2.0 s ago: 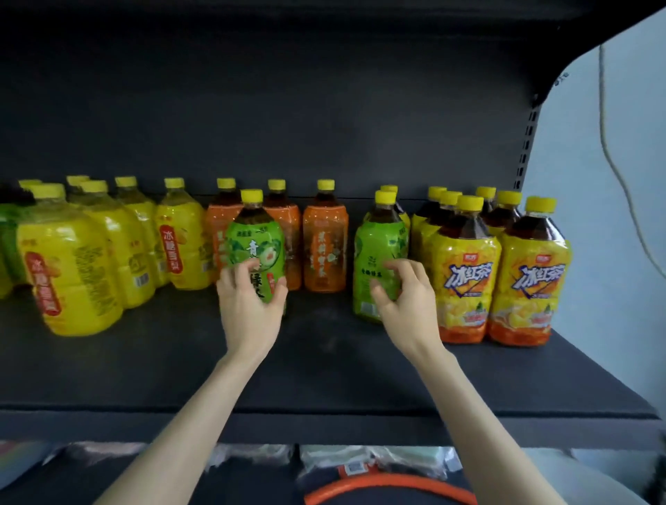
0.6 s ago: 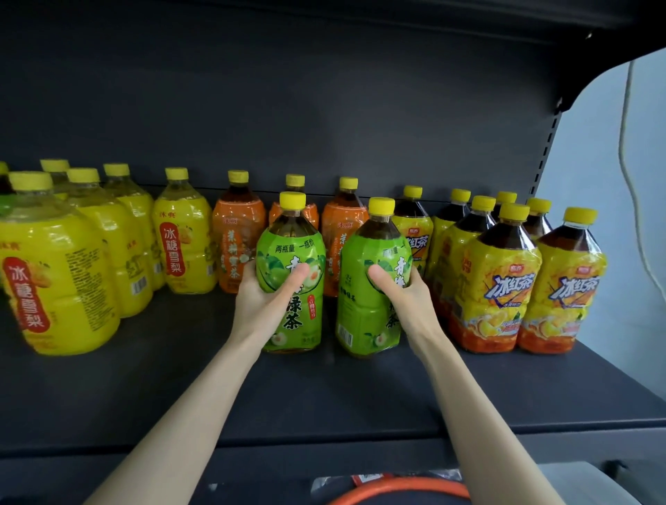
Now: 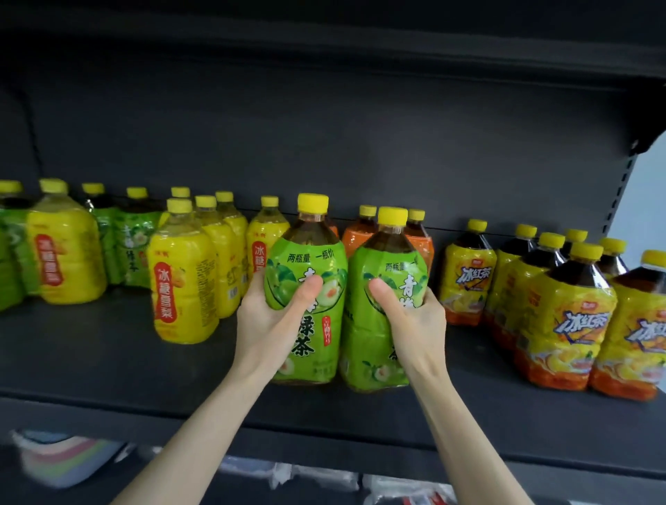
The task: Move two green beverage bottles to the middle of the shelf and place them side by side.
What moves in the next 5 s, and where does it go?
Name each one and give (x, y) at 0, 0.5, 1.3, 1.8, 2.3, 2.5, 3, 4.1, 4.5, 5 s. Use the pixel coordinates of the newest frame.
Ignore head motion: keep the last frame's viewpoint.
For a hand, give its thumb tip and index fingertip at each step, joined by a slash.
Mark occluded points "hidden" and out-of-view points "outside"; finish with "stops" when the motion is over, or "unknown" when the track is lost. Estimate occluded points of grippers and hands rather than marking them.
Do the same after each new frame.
green plum tea bottle: (307, 294) (20, 321) (28, 267) (33, 267) (96, 255) (102, 252) (106, 249) (63, 218) stops
green plum tea bottle: (383, 304) (116, 330) (69, 275) (68, 279) (73, 282) (73, 282) (60, 281) (54, 263) (62, 263) (53, 263)
left hand: (320, 275)/(300, 264) outside/(35, 274) (0, 247)/(30, 236) outside/(31, 240) (73, 257)/(73, 247) (81, 254)/(78, 251) (87, 252)/(73, 250) (28, 243)/(40, 219) (33, 240)/(43, 217) (35, 195)/(28, 175)
right hand: (368, 283)/(380, 279) (67, 306)/(154, 295) (36, 253)/(100, 259) (31, 260)/(104, 264) (45, 264)/(105, 264) (49, 267)/(99, 265) (14, 265)/(101, 262) (46, 270)/(85, 246) (55, 268)/(104, 247) (17, 271)/(95, 236)

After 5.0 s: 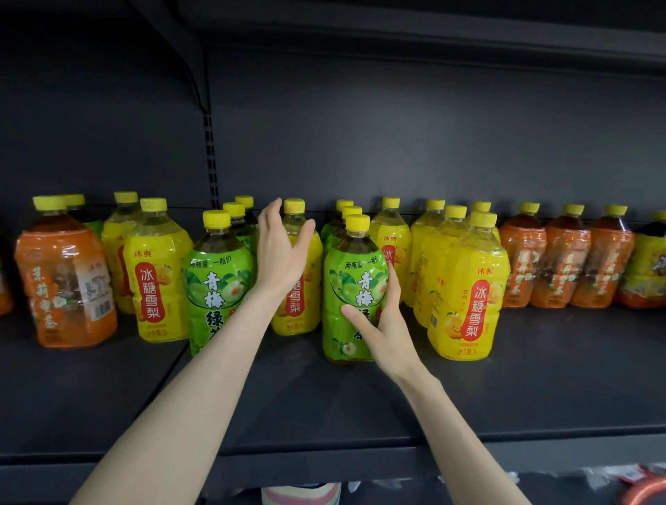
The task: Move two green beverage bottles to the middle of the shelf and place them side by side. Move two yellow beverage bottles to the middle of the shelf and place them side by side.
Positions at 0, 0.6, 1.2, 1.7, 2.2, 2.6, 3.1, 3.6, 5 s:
yellow pear drink bottle: (297, 271) (297, 277) (300, 313) (296, 326) (268, 323) (255, 322) (250, 335) (465, 437) (530, 326)
yellow pear drink bottle: (159, 274) (159, 274) (159, 274) (159, 274) (159, 274) (152, 273) (81, 314) (318, 440) (470, 313)
left hand: (311, 219)/(280, 196) (309, 223)/(293, 221) (318, 221)/(307, 234) (294, 245)/(297, 232) (152, 270)/(111, 259) (164, 260)/(146, 257) (82, 308)/(104, 285) (344, 430)/(318, 378) (480, 314)/(428, 253)
right hand: (339, 305)/(386, 259) (345, 304)/(389, 259) (346, 305)/(390, 260) (284, 328)/(310, 287) (239, 322)/(277, 290) (217, 316)/(252, 295) (206, 327)/(240, 307) (487, 466)/(472, 399) (580, 322)/(551, 294)

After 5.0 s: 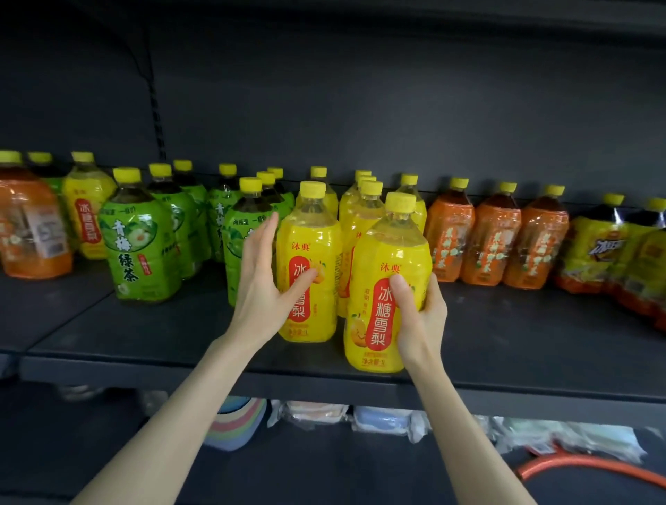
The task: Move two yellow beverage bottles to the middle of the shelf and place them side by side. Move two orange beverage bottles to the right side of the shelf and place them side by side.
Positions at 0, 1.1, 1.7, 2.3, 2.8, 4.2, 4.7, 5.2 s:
yellow pear drink bottle: (387, 286) (361, 282) (299, 270) (306, 257) (311, 249) stops
yellow pear drink bottle: (309, 266) (309, 243) (298, 201) stops
left hand: (319, 267)/(275, 209) (308, 246)/(302, 202) (290, 262)/(262, 218) (317, 270)/(293, 220) (320, 269)/(297, 218) outside outside outside/(10, 203)
right hand: (393, 278)/(399, 257) (360, 273)/(385, 257) (323, 253)/(321, 250) (353, 258)/(396, 230) (352, 259)/(396, 232) (27, 266)/(52, 256) outside outside/(32, 191)

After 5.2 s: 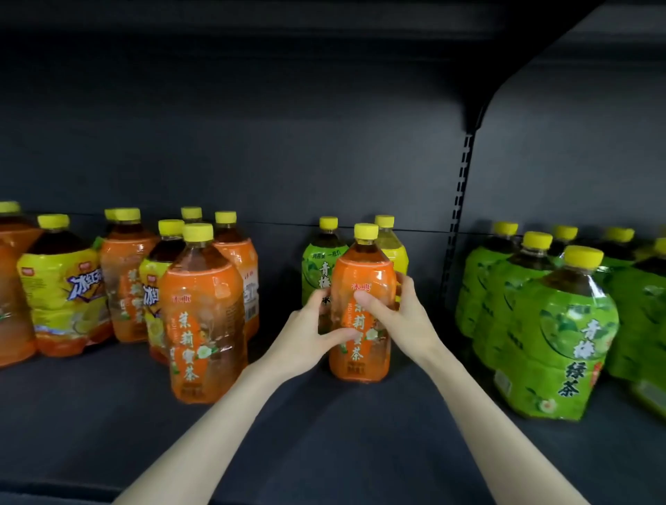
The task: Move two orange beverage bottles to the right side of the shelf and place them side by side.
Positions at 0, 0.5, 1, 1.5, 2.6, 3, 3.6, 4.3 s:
orange jasmine tea bottle: (362, 306) (325, 327) (314, 333) (327, 363) outside outside outside outside
orange jasmine tea bottle: (204, 318) (204, 318) (207, 314) (190, 355) hidden outside outside outside
left hand: (361, 326)/(341, 285) (280, 369)/(275, 328) (216, 328)/(180, 305) (192, 361)/(191, 322) unknown
right hand: (354, 295)/(380, 271) (296, 319)/(327, 289) (272, 324)/(312, 310) (294, 353)/(313, 349) unknown

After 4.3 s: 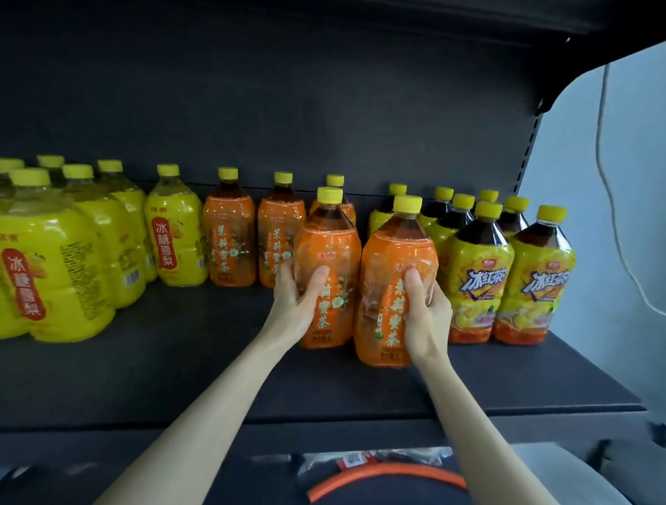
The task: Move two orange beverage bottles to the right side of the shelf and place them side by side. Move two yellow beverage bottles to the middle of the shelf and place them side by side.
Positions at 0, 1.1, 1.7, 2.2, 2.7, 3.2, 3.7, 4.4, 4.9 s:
orange jasmine tea bottle: (395, 285) (396, 280) (386, 281) (334, 276) (337, 270) (339, 269) (333, 266) (359, 267) (359, 267)
orange jasmine tea bottle: (327, 271) (333, 250) (314, 223) (314, 223) (314, 223) (314, 223) (314, 223) (314, 223) hidden
left hand: (329, 261)/(301, 243) (330, 248)/(316, 239) (320, 255)/(314, 244) (312, 245)/(309, 225) (318, 244)/(313, 224) (321, 246)/(316, 228) (317, 256)/(309, 233) outside outside
right hand: (408, 270)/(399, 274) (404, 265)/(402, 261) (392, 267)/(401, 269) (331, 288)/(342, 263) (335, 295)/(353, 256) (338, 293)/(351, 256) (344, 295)/(363, 265) outside/(9, 262) outside

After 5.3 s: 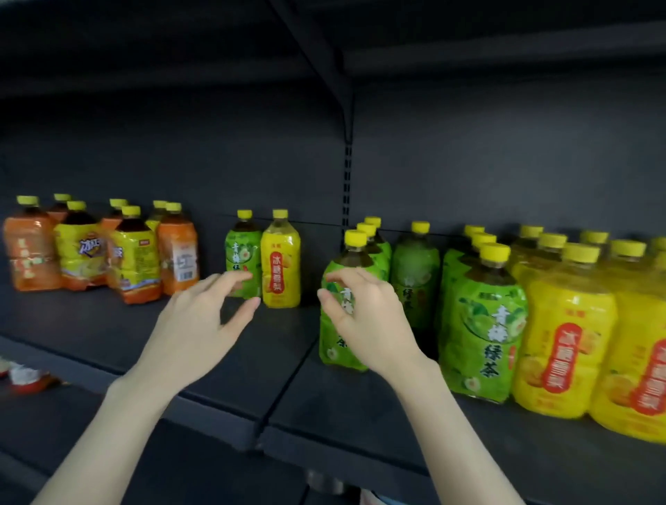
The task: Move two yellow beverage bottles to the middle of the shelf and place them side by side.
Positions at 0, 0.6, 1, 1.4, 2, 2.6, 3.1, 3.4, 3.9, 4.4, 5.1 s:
yellow pear drink bottle: (280, 260) (280, 260) (280, 260) (277, 259) (204, 266) (145, 271) (172, 273) (191, 277) (202, 276) (203, 276) (197, 277)
iced black tea bottle with yellow label: (134, 257) (134, 257) (134, 257) (134, 257) (134, 257) (134, 257) (100, 252) (81, 247) (9, 224) stops
yellow pear drink bottle: (156, 219) (156, 219) (156, 219) (156, 219) (156, 219) (156, 219) (156, 219) (156, 219) (156, 219) (156, 244) (113, 263)
left hand: (259, 300)/(254, 277) (192, 261)/(196, 248) (233, 249)/(221, 224) (237, 250)/(231, 231) (166, 248)/(184, 244) (83, 260)/(109, 245) (130, 258)/(134, 242) (147, 257)/(158, 239) (147, 242)/(153, 234) (157, 207)/(143, 197) (104, 210)/(117, 204)
right hand: (321, 286)/(324, 272) (222, 257)/(235, 251) (245, 249)/(281, 223) (253, 249)/(289, 224) (170, 254)/(216, 225) (125, 249)/(150, 244) (149, 251)/(180, 245) (170, 253)/(196, 247) (183, 252)/(206, 246) (188, 253)/(204, 246) (179, 252)/(198, 248)

